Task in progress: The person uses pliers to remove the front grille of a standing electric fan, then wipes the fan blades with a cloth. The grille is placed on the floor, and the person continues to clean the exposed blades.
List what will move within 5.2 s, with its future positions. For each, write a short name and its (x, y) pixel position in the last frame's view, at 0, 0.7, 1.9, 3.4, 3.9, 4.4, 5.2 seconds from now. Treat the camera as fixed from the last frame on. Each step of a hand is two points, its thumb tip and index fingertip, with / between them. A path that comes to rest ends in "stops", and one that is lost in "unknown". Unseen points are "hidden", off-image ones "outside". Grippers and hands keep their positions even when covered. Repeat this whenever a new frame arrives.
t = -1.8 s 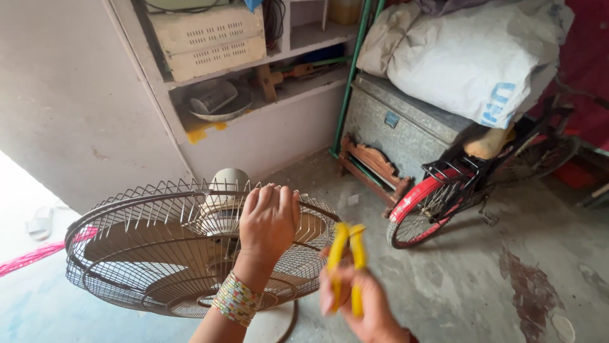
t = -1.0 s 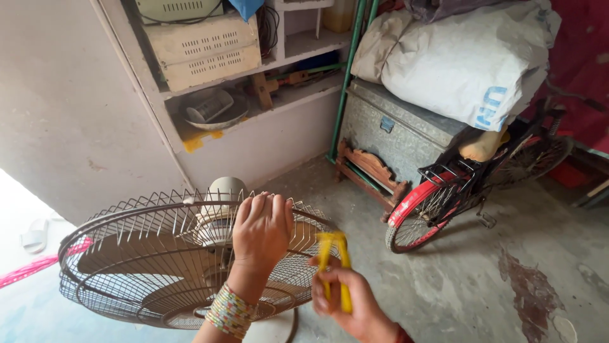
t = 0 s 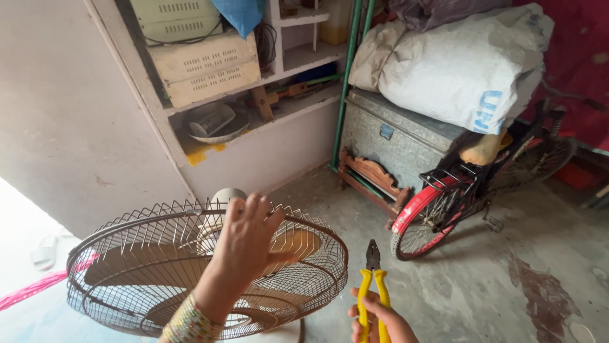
yellow-handled pliers: (373, 284) (385, 285) (388, 257) (400, 260) (402, 267) (377, 249) (340, 282)
standing electric fan with wire grille: (207, 269) (202, 272) (192, 261) (196, 272) (191, 274) (192, 273) (191, 268)
left hand: (301, 253)/(279, 207) (298, 258)/(276, 210) (296, 254)/(274, 211) (296, 260)/(275, 217) stops
right hand: (367, 300)/(355, 294) (392, 282)/(378, 281) (401, 257)/(382, 252) (408, 261)/(398, 258) (403, 267)/(398, 263) (373, 262)/(359, 259) (347, 294)/(328, 297)

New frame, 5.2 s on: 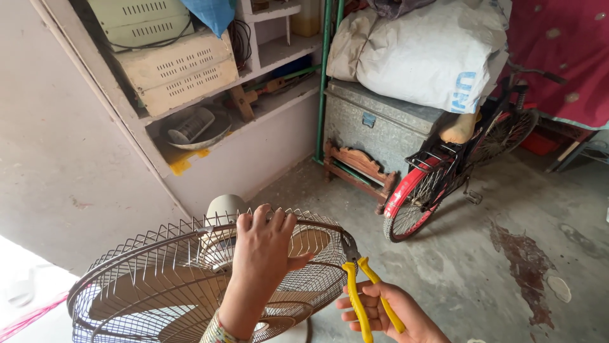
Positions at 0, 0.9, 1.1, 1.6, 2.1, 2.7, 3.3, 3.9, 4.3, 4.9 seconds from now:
yellow-handled pliers: (360, 274) (369, 266) (373, 263) (374, 260) (382, 256) (382, 253) (409, 273) (389, 295) (384, 285) (382, 285)
standing electric fan with wire grille: (211, 282) (210, 279) (208, 279) (207, 275) (209, 272) (211, 276) (234, 281) (270, 262) (274, 254) (265, 252)
left hand: (315, 260)/(287, 218) (312, 264)/(290, 217) (314, 262)/(292, 215) (318, 261)/(291, 216) (319, 262)/(292, 217) (318, 261)/(291, 213) (328, 258)/(297, 209) (367, 253)/(343, 209) (359, 249)/(338, 215) (356, 249)/(335, 215)
right hand: (369, 285)/(349, 290) (379, 270)/(361, 278) (383, 267)/(358, 277) (375, 280)/(366, 276) (382, 276)/(373, 273) (385, 268)/(383, 269) (416, 287)/(394, 285) (389, 301)/(390, 303) (388, 293)/(379, 289) (388, 293)/(380, 289)

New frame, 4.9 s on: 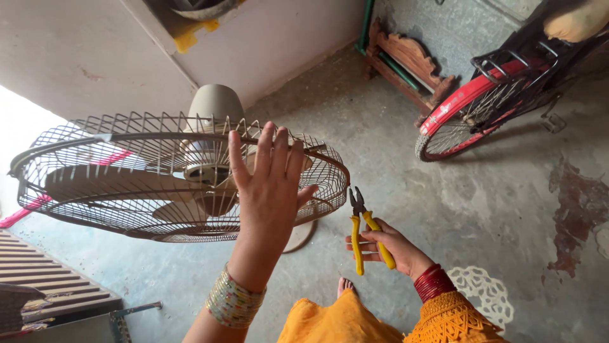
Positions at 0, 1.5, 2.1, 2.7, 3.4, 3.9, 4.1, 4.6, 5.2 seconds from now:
yellow-handled pliers: (363, 223) (362, 226) (364, 223) (366, 223) (370, 215) (371, 215) (370, 212) (372, 239) (296, 245)
standing electric fan with wire grille: (186, 178) (192, 181) (194, 180) (193, 181) (194, 182) (198, 184) (199, 183) (211, 190) (204, 181)
left hand: (317, 190)/(294, 143) (326, 194)/(297, 148) (332, 189)/(298, 148) (324, 189)/(296, 151) (318, 188)/(296, 151) (317, 188)/(295, 152) (315, 187)/(293, 149) (326, 194)/(299, 145) (243, 268)/(240, 250)
right hand: (365, 233)/(359, 226) (365, 234)/(357, 224) (366, 226)/(356, 220) (359, 221)/(356, 222) (364, 222)/(364, 218) (365, 221)/(367, 220) (364, 220)/(365, 218) (372, 248)/(364, 241) (303, 249)/(293, 244)

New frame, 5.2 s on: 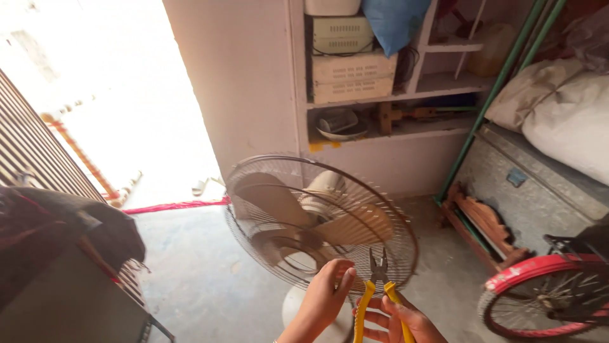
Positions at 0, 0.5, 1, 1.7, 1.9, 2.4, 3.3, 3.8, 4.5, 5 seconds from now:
yellow-handled pliers: (380, 291) (332, 294) (353, 244) (379, 225) (388, 221) (242, 227) (247, 233) (246, 233) (247, 223) (232, 214)
standing electric fan with wire grille: (320, 225) (320, 225) (316, 233) (315, 226) (330, 233) (330, 228) (320, 220) stops
left hand: (352, 272)/(349, 264) (296, 191)/(299, 187) (322, 167)/(315, 172) (249, 189)/(227, 166) (240, 212)/(230, 196) (237, 212)/(236, 209) (236, 221)/(236, 218) stops
right hand: (387, 291)/(375, 292) (334, 302)/(331, 287) (352, 244)/(352, 237) (382, 224)/(383, 220) (384, 222)/(392, 217) (244, 246)/(242, 230) (237, 238)/(246, 237) (237, 235)/(245, 236) (240, 234)/(253, 233) (230, 232)/(232, 219)

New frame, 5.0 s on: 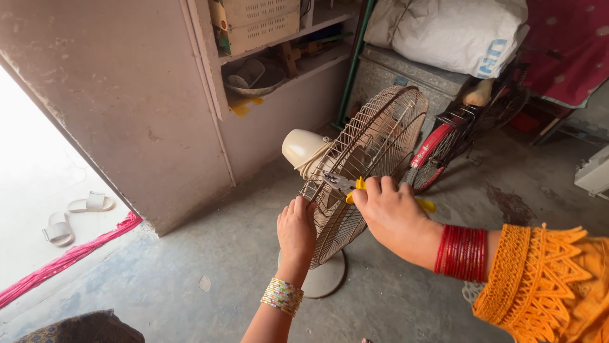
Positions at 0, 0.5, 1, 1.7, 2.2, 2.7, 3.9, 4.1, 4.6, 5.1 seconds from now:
yellow-handled pliers: (358, 189) (366, 226) (303, 294) (293, 300) (298, 284) (299, 281) (281, 275) (279, 274) (276, 280) (274, 280)
left hand: (313, 204)/(307, 206) (306, 224)/(296, 208) (302, 305)/(320, 301) (311, 314)/(285, 312) (322, 298)/(305, 295) (325, 292)/(309, 291) (286, 297)/(275, 294) (286, 297)/(273, 294) (292, 302)/(272, 298) (288, 304)/(272, 297)
right hand: (372, 207)/(367, 193) (364, 230)/(357, 228) (312, 311)/(309, 306) (324, 236)/(315, 224) (301, 216)/(295, 206) (301, 215)/(298, 207) (301, 212)/(292, 204) (301, 214)/(292, 204) (301, 214)/(291, 203) (297, 210)/(287, 200)

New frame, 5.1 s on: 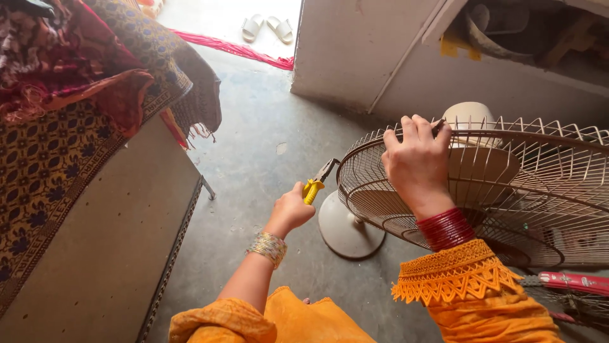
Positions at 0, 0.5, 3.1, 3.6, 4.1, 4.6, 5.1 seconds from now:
yellow-handled pliers: (316, 184) (307, 192) (343, 196) (339, 199) (325, 206) (324, 242) (364, 286)
standing electric fan with wire grille: (485, 192) (473, 186) hidden hidden (446, 186) (473, 190) (473, 190)
left hand: (305, 208)/(302, 192) (305, 212)/(296, 198) (329, 208)/(328, 202) (330, 211)/(329, 210) (316, 222)/(313, 214) (332, 248)/(332, 253) (369, 306)/(367, 302)

